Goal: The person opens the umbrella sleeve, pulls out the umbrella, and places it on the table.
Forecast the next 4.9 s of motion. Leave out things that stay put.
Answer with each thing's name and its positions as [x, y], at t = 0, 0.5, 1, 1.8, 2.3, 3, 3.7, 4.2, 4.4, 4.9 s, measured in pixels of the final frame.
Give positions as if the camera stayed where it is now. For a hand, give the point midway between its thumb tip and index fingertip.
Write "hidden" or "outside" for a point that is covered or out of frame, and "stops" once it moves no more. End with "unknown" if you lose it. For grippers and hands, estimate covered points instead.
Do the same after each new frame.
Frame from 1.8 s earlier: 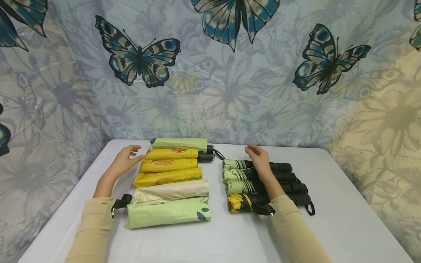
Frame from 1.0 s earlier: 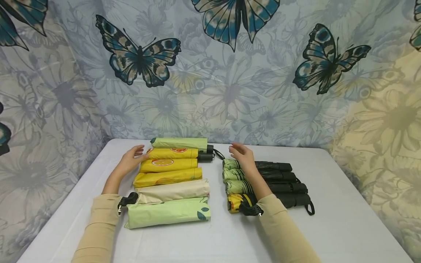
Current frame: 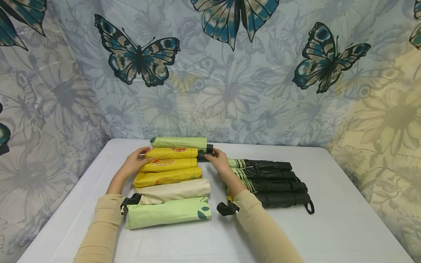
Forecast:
black folded umbrella with yellow tip: [203, 157] [203, 157] [202, 153] [201, 157] [200, 155] [201, 153] [205, 152] [208, 152] [209, 152] [212, 152]
right hand: [215, 152] [215, 156] [215, 152] [213, 153] [211, 152] [218, 149] [227, 146] [235, 144] [237, 144] [245, 144]

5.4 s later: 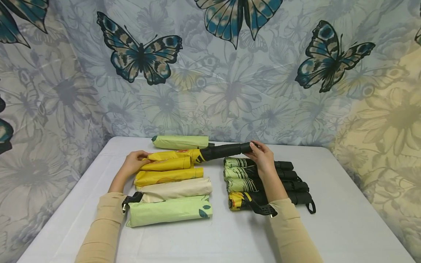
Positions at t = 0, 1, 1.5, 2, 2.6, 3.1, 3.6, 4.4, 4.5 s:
black folded umbrella with yellow tip: [222, 151] [242, 149] [255, 151] [255, 151] [256, 153] stops
left hand: [155, 158] [155, 158] [155, 158] [155, 158] [155, 158] [155, 159] [155, 157] [154, 143] [154, 140]
right hand: [258, 142] [283, 141] [296, 144] [295, 144] [291, 150] [288, 152] [288, 153] [289, 143] [286, 141]

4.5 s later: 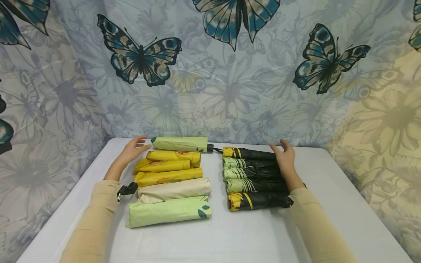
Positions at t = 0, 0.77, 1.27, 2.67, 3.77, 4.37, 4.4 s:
left hand: [154, 140] [159, 137] [161, 140] [163, 142] [165, 144] [162, 147] [162, 147]
right hand: [284, 141] [250, 136] [231, 139] [214, 147] [215, 145] [221, 141] [222, 140]

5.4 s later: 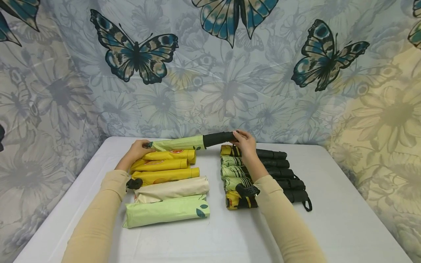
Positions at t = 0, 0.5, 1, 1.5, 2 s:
black folded umbrella with yellow tip: [216, 139] [223, 138] [236, 137] [246, 140] [247, 142]
right hand: [241, 130] [257, 129] [274, 130] [284, 135] [286, 138]

